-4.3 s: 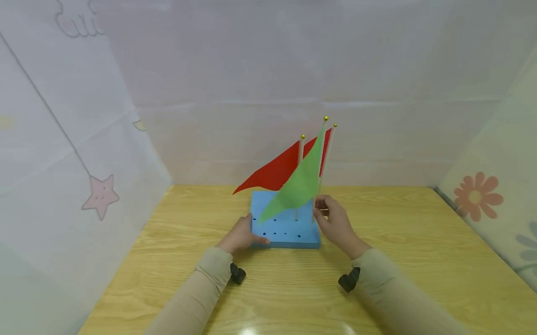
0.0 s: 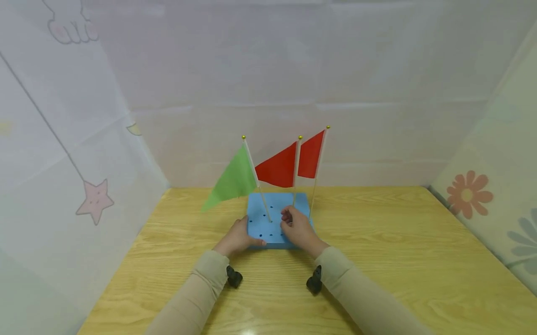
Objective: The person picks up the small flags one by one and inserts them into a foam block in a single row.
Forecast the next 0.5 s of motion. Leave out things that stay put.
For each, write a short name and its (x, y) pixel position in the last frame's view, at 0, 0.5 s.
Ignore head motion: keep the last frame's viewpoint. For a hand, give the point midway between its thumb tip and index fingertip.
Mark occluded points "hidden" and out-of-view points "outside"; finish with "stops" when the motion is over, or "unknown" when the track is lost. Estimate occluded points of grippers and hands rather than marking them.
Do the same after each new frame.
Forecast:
right hand: (287, 220) (301, 221)

